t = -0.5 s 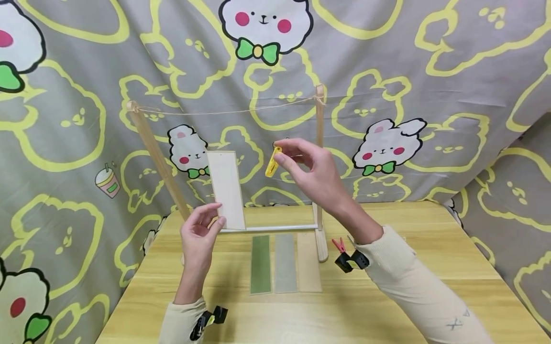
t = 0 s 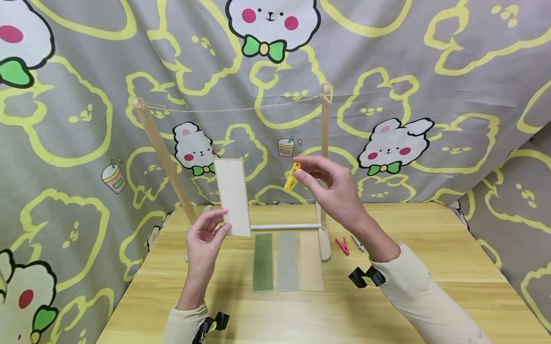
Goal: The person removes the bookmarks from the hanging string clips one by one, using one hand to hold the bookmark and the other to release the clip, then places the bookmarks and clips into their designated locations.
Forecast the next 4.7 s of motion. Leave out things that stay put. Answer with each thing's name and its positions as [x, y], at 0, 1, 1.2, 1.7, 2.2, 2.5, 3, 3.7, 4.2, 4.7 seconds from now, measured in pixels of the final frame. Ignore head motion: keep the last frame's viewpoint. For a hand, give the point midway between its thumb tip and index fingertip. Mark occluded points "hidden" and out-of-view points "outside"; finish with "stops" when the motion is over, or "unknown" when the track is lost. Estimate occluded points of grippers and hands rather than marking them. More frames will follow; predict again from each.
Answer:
cream white bookmark: [233, 198] [244, 205] [245, 205] [251, 207] [249, 207] [249, 207] [247, 207] [248, 216] [247, 220] [242, 229]
yellow clothespin: [292, 177] [329, 205] [335, 208] [357, 208] [373, 206] [381, 204] [388, 204] [394, 207] [393, 210] [392, 212]
left hand: [227, 221] [236, 228] [239, 229] [244, 231] [243, 231] [242, 230] [241, 230] [240, 238] [239, 242] [233, 249]
right hand: [295, 170] [335, 201] [342, 204] [364, 206] [381, 205] [389, 203] [395, 202] [400, 203] [400, 205] [396, 207]

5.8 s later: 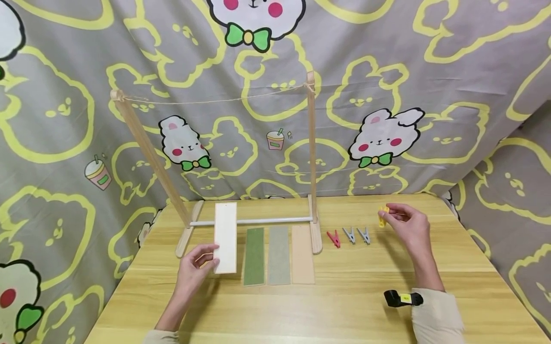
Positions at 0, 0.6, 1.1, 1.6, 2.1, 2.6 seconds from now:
cream white bookmark: [226, 237] [225, 240] [225, 248] [227, 253] [226, 256] [227, 259]
yellow clothespin: [383, 216] [381, 224] [381, 233] stops
left hand: [216, 257] [217, 259] [218, 265] [218, 269] [217, 272] [218, 274]
right hand: [387, 210] [384, 218] [384, 225] [385, 228] stops

